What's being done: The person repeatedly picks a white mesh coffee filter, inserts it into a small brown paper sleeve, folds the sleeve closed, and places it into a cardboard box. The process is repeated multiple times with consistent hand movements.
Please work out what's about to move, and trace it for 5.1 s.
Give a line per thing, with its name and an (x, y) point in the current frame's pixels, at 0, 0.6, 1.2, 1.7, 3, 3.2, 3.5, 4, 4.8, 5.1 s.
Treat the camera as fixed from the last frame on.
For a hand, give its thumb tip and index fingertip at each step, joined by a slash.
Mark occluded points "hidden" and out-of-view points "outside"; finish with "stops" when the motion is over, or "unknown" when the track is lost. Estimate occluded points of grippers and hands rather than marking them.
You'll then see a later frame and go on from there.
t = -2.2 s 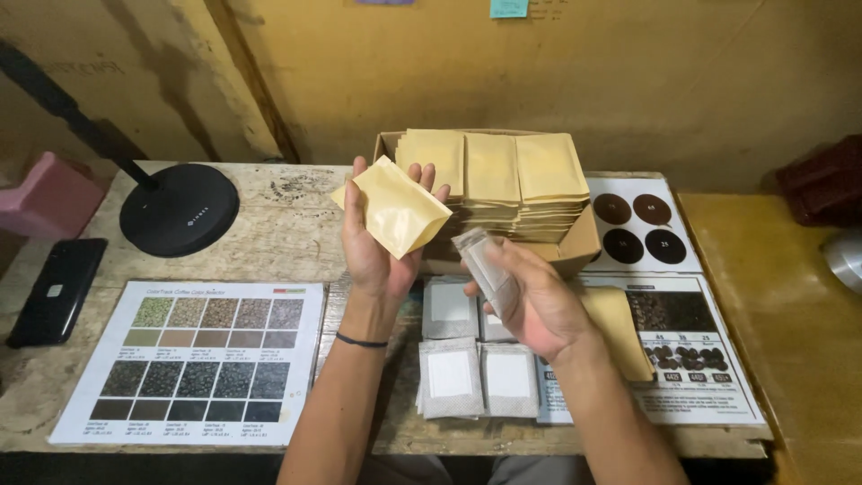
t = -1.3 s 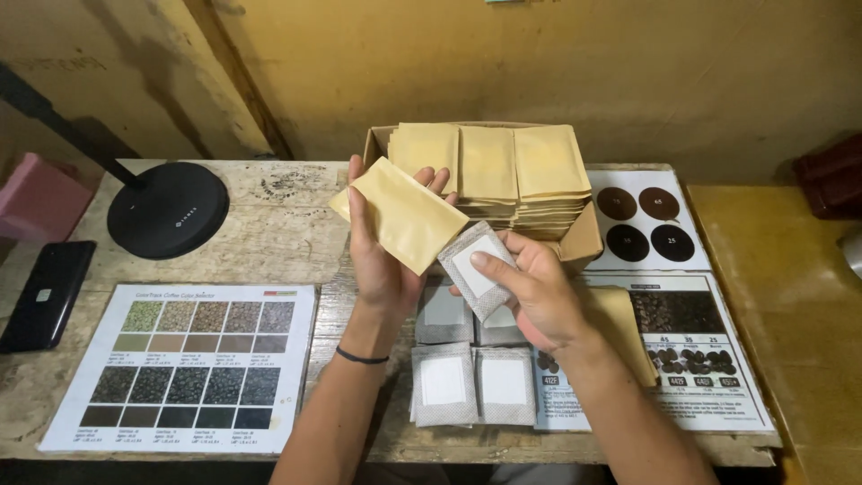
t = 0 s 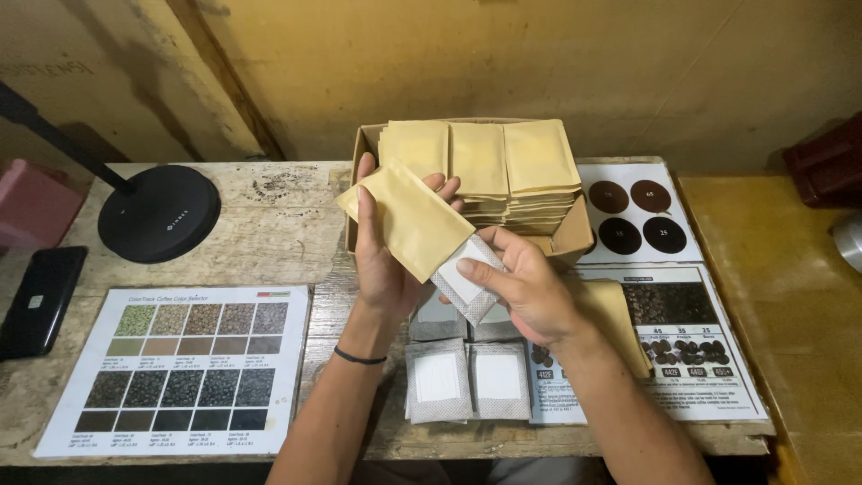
brown paper sleeve: (405, 221) (411, 220) (417, 221) (433, 198) (404, 224) (398, 222) (401, 220) stops
white mesh coffee filter: (470, 278) (468, 280) (466, 287) (495, 258) (435, 273) (429, 271) (428, 270) (430, 275) (425, 277) hidden
left hand: (356, 190)/(365, 156) (366, 190)/(373, 153) (390, 193)/(381, 148) (403, 208)/(374, 168) (382, 201)/(376, 168) (374, 197)/(374, 165) (378, 197)/(380, 164) (389, 200)/(385, 163) stops
right hand: (457, 263)/(453, 246) (454, 266)/(452, 241) (450, 271)/(445, 240) (488, 246)/(481, 233) (453, 266)/(441, 263) (444, 267)/(431, 261) (441, 269)/(428, 261) (450, 265)/(432, 259) (439, 268)/(434, 261) (450, 264)/(438, 258)

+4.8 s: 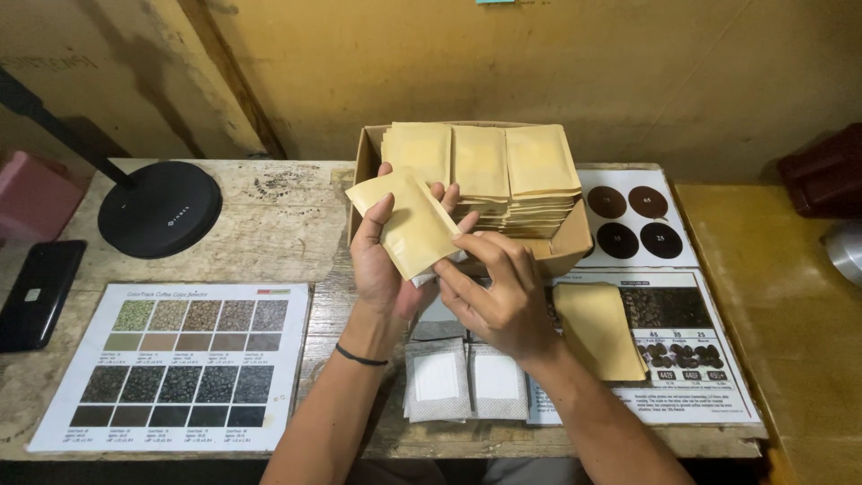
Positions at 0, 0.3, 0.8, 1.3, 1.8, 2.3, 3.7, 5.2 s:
brown paper sleeve: (407, 221) (409, 222) (418, 224) (457, 183) (465, 179) (469, 185) (551, 152) (558, 155)
left hand: (392, 197)/(390, 163) (395, 198)/(392, 164) (391, 197)/(447, 190) (468, 221)/(416, 163) (485, 233)/(460, 188) (483, 235)/(467, 200) (547, 164)/(511, 138) (592, 187)/(582, 160)
right hand: (442, 266)/(437, 260) (453, 263)/(441, 257) (452, 259)/(455, 243) (500, 221)/(498, 240) (505, 221)/(504, 241) (503, 223)/(503, 240) (607, 196)/(616, 190) (623, 199)/(616, 175)

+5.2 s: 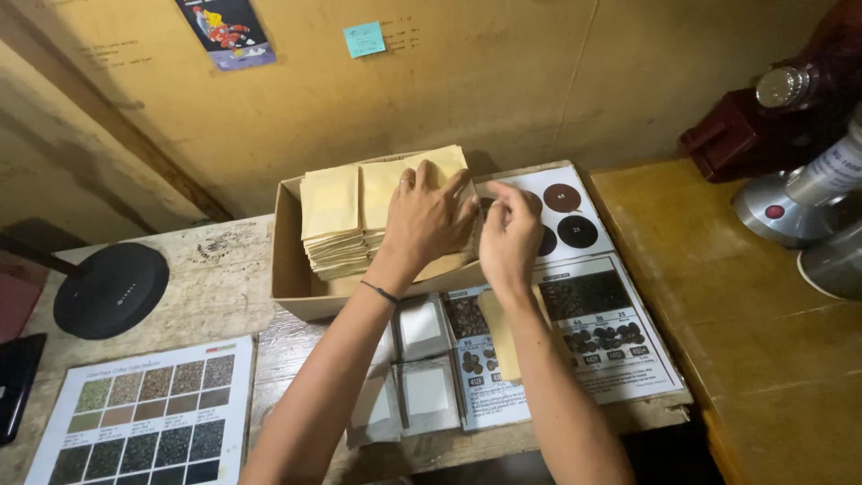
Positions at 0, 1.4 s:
brown paper sleeve: (439, 178) (443, 200)
left hand: (475, 200)/(466, 177) (508, 377)/(490, 378)
right hand: (498, 207)/(487, 187) (530, 383)/(526, 355)

